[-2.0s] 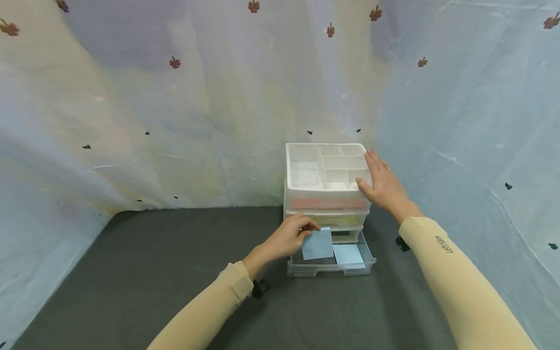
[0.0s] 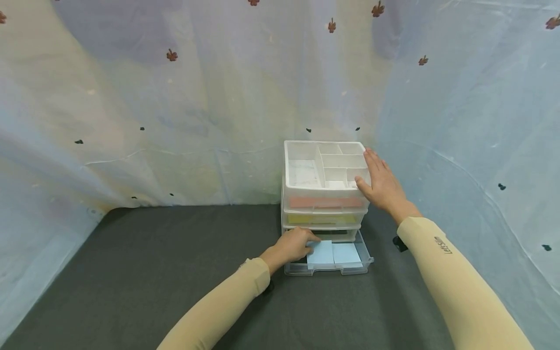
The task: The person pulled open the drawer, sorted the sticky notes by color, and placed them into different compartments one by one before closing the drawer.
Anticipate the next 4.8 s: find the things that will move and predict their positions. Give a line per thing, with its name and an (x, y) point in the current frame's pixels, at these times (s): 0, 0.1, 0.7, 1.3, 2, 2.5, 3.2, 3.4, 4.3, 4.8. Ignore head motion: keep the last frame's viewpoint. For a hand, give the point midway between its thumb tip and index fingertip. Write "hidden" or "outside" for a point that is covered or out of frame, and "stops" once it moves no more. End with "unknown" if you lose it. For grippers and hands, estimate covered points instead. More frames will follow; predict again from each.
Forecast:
left hand: (314, 248) (314, 249) (314, 251) (318, 243) (325, 244) (333, 255) (341, 274) (340, 277) (329, 274) (325, 268)

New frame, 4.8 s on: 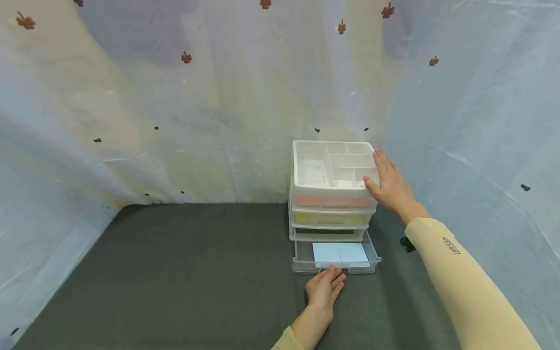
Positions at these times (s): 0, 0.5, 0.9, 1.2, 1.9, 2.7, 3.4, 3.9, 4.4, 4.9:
blue sticky note pad: (326, 254) (326, 254) (327, 252) (328, 251) (326, 247) (326, 242) (324, 239) (324, 237) stops
clear plastic drawer: (333, 256) (334, 255) (334, 254) (335, 253) (333, 249) (332, 245) (331, 241) (330, 239) stops
left hand: (333, 267) (333, 266) (334, 265) (334, 262) (332, 258) (330, 253) (328, 247) (326, 243) (327, 240) (324, 237)

